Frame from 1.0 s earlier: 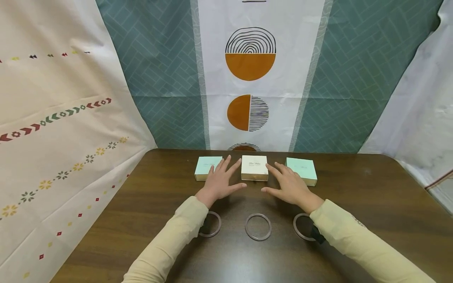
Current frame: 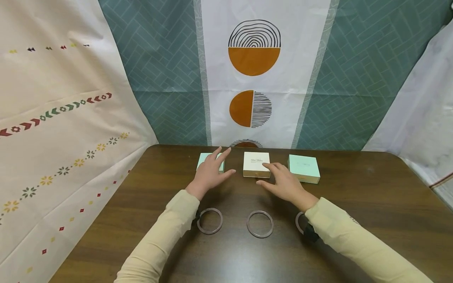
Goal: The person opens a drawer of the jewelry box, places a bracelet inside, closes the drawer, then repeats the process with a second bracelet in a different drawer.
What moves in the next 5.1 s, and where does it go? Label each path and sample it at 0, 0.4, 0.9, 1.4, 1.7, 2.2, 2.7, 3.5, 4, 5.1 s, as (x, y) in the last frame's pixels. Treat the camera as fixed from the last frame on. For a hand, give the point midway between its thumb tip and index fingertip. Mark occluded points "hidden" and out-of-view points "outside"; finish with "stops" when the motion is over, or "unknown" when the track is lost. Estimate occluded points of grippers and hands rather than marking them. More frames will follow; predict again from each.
left hand: (231, 160) (226, 157) (220, 155) (215, 150) (212, 148) (206, 145) (203, 147) (203, 153) (202, 156) (202, 158)
right hand: (258, 173) (255, 174) (248, 172) (240, 167) (235, 166) (231, 166) (230, 165) (222, 170) (217, 176) (212, 179)

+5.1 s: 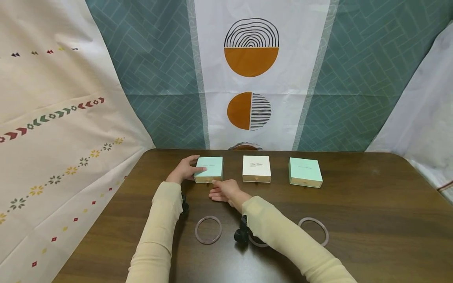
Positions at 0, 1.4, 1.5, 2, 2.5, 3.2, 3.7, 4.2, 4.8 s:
right hand: (210, 184) (202, 181) (202, 181) (203, 182) (202, 184) (202, 187) (202, 190) (201, 193) (201, 195)

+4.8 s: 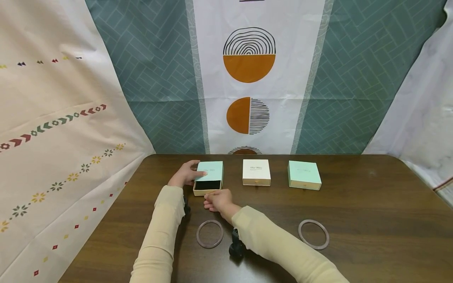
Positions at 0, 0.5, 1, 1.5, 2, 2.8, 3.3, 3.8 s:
right hand: (202, 198) (202, 200) (202, 202) (201, 204) (201, 206) stops

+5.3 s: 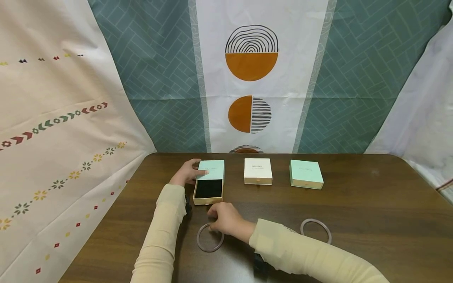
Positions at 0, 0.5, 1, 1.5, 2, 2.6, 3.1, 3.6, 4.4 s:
right hand: (207, 225) (210, 225) (212, 226) stops

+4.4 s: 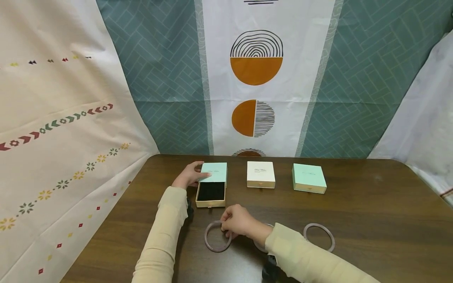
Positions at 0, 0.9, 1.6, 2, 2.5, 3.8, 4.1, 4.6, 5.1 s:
mauve bangle bracelet: (218, 237) (218, 239) (218, 238) (217, 238) (217, 235) (220, 232) (221, 230) (224, 227) (225, 223)
right hand: (220, 228) (221, 229) (223, 230) (222, 230) (222, 228) (226, 224) (228, 223) (230, 221) (231, 217)

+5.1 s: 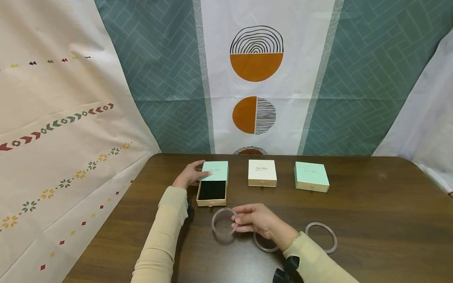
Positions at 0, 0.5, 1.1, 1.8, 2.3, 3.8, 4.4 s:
mauve bangle bracelet: (225, 222) (226, 217) (224, 211) (221, 200) (220, 198) (220, 191) (219, 190)
right hand: (232, 216) (233, 212) (231, 206) (228, 196) (227, 192) (226, 187) (225, 186)

